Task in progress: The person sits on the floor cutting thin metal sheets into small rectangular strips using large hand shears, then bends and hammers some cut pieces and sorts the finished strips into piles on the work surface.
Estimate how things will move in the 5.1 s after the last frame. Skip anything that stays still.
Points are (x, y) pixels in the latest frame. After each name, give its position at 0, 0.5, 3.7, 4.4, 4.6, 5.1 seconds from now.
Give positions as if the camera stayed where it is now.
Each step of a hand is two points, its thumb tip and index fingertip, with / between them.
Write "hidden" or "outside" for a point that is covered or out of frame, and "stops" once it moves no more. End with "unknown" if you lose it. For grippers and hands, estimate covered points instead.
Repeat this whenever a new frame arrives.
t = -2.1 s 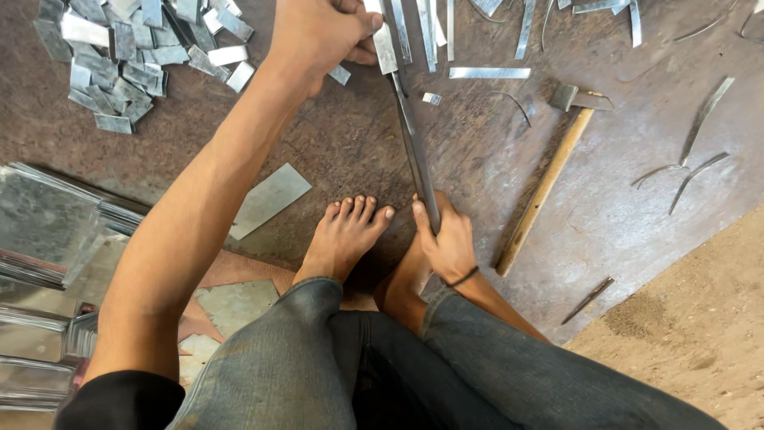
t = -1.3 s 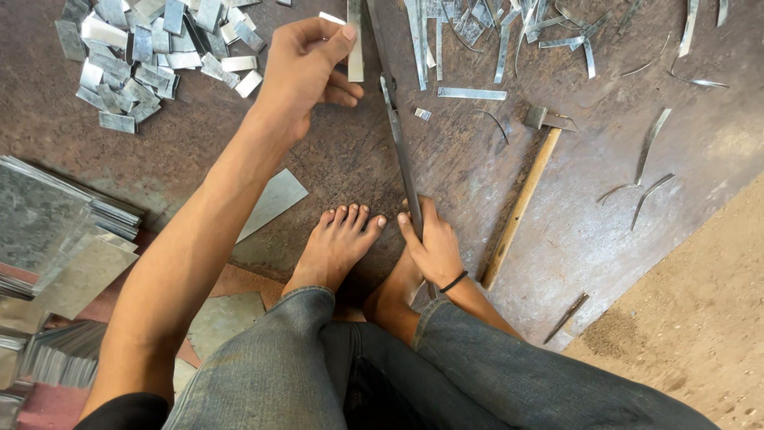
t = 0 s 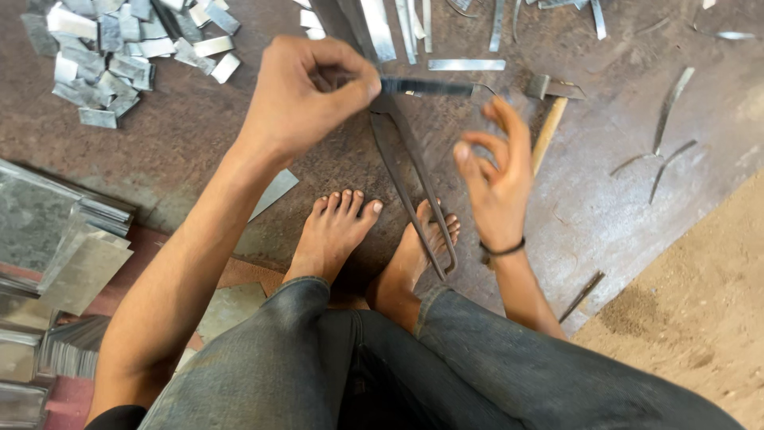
long thin metal strip: (420, 87) (398, 124) hidden hidden hidden hidden
left hand: (369, 87)/(370, 81) (381, 102)/(368, 98) (368, 22)/outside (395, 11)/outside outside outside
right hand: (457, 152)/(483, 118) (417, 159)/(422, 139) (384, 203)/(415, 177) (388, 197)/(419, 166) (392, 196)/(419, 161) (412, 194)/(407, 172)

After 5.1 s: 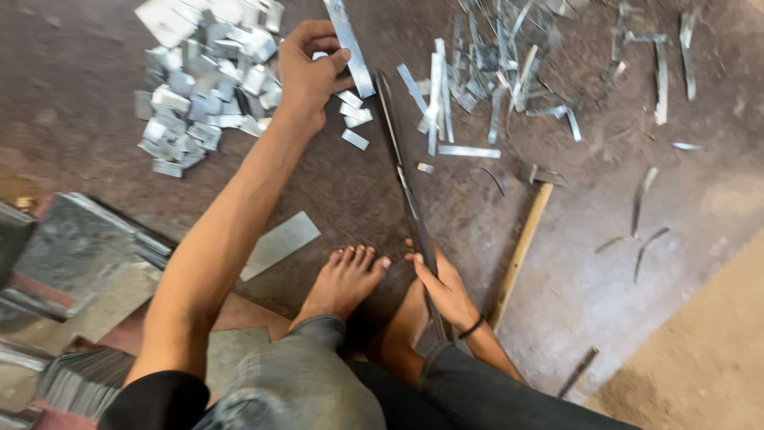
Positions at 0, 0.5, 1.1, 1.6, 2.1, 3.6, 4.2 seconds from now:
long shiny metal strip: (350, 48) (376, 90) (377, 104) (377, 101) (383, 136) (404, 147) (418, 202)
left hand: (348, 53)/(341, 30) (367, 74)/(359, 66) (362, 75)/(360, 76) (368, 88)/(362, 83) (385, 139)/(377, 129) (380, 155)/(378, 139) (399, 192)/(391, 170)
right hand: (419, 260)/(415, 240) (418, 260)/(412, 242) (413, 250)/(417, 258) (412, 249)/(418, 247) (409, 246)/(416, 246) (429, 241)/(452, 218) (435, 228)/(439, 215)

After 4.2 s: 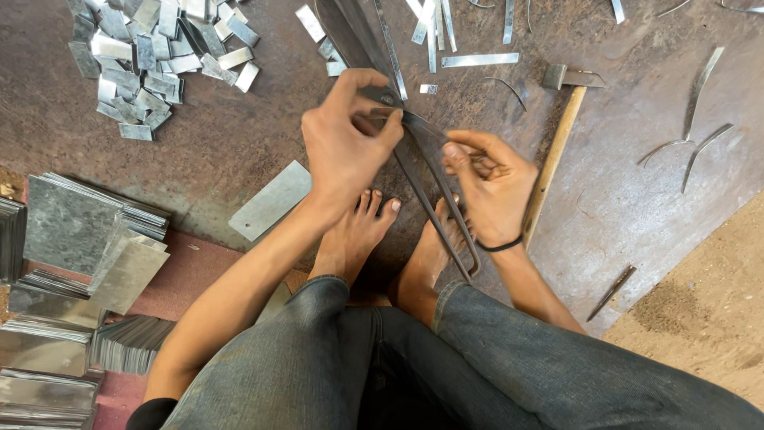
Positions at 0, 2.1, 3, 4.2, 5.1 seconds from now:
large metal hand shears: (388, 103) (406, 95) (397, 99) (384, 102) (390, 100)
right hand: (444, 153)/(448, 137) (437, 214)/(436, 202) (420, 186)/(428, 178) (419, 197)/(423, 177) (420, 183)/(427, 193)

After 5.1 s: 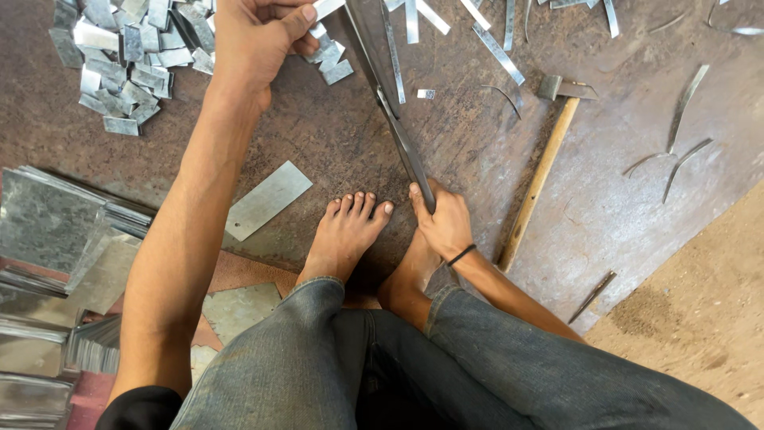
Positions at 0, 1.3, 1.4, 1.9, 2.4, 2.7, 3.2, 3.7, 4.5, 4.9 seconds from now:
large metal hand shears: (384, 102) (404, 124) stops
wooden-handled hammer: (541, 171) (541, 171) (541, 171) (561, 178) (494, 183) (499, 166) (477, 179) (481, 196) (511, 221) (511, 221)
short rectangular metal strip: (327, 7) (422, 119) (425, 100) (482, 102) (482, 102) (482, 102) (482, 102) (473, 100) hidden hidden
left hand: (312, 8)/(308, 4) (421, 126)/(424, 109) (420, 110)/(421, 93) (406, 105)/(427, 95) (396, 92)/(405, 72) (392, 98)/(407, 72) (411, 107)/(407, 81) (443, 122)/(453, 79) unknown
right hand: (412, 186)/(419, 196) (443, 178)/(489, 106) (485, 159)/(534, 132) (529, 228)/(523, 229) (482, 213)/(496, 209) (488, 207)/(502, 204) (476, 219)/(493, 218) (478, 236)/(486, 238) (614, 343)/(681, 212) (598, 236)/outside

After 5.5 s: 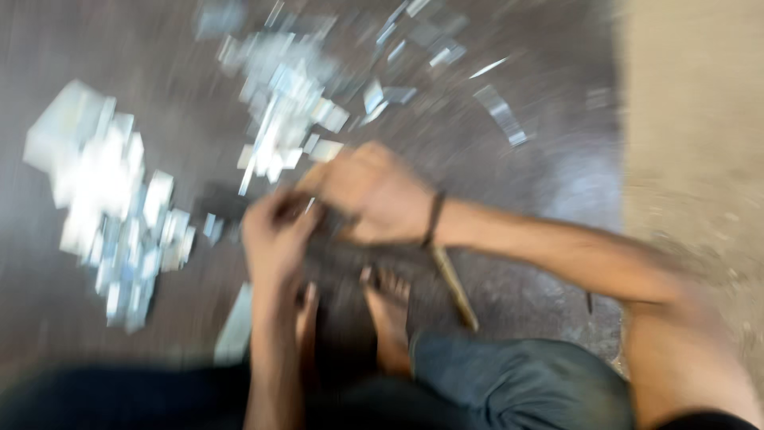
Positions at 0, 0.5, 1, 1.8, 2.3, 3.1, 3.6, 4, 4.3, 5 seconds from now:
short rectangular metal strip: (252, 213) (317, 201) (324, 186) (320, 190) (328, 194) (338, 186) (334, 199) (317, 206) (309, 202) (291, 190)
left hand: (314, 214)/(312, 204) (333, 210)/(330, 202) (331, 199)/(334, 186) (323, 192)/(328, 185) (337, 207)/(325, 192) (342, 209)/(342, 197) (326, 216)/(323, 206) (319, 212)/(312, 191) (313, 217)/(309, 200) (302, 208)/(298, 195)
right hand: (341, 232)/(309, 190) (344, 235)/(322, 193) (343, 191)/(345, 180) (336, 185)/(328, 178) (340, 198)/(327, 191) (329, 175)/(327, 184) (336, 192)/(330, 184) (330, 192)/(326, 184) (325, 186)/(318, 184) (314, 185)/(306, 181)

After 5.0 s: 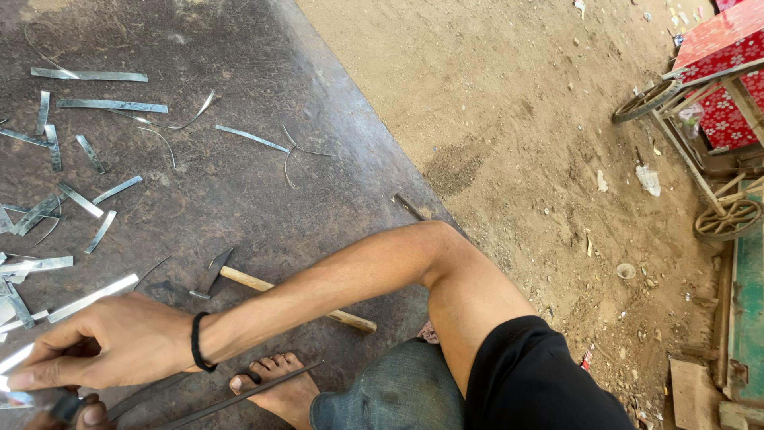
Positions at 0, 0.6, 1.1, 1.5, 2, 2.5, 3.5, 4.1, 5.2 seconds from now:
large metal hand shears: (191, 404) (191, 404) (191, 404) (191, 404) (191, 404) (191, 404) (191, 404) (191, 404) outside
wooden-handled hammer: (284, 294) (284, 294) (284, 294) (259, 287) (292, 279) (239, 272) (270, 276) (242, 309) (267, 274)
short rectangular metal strip: (30, 398) (63, 367) (88, 343) (106, 326) (117, 330) (128, 324) (136, 308) (133, 346) (120, 345)
left hand: (89, 387)/(72, 377) (48, 404)/(34, 397) outside (103, 325)/(102, 324) (156, 355)/(131, 349) (162, 366)/(138, 341) (141, 330)/(119, 320) (102, 388)/(95, 374) (128, 344)/(100, 338)
right hand: (40, 382)/(36, 378) outside/(1, 426) outside (230, 300)/(210, 259) (278, 298)/(284, 293) (229, 296)/(227, 277) (272, 296)/(276, 280) (247, 319)/(242, 300) (248, 366)/(241, 328)

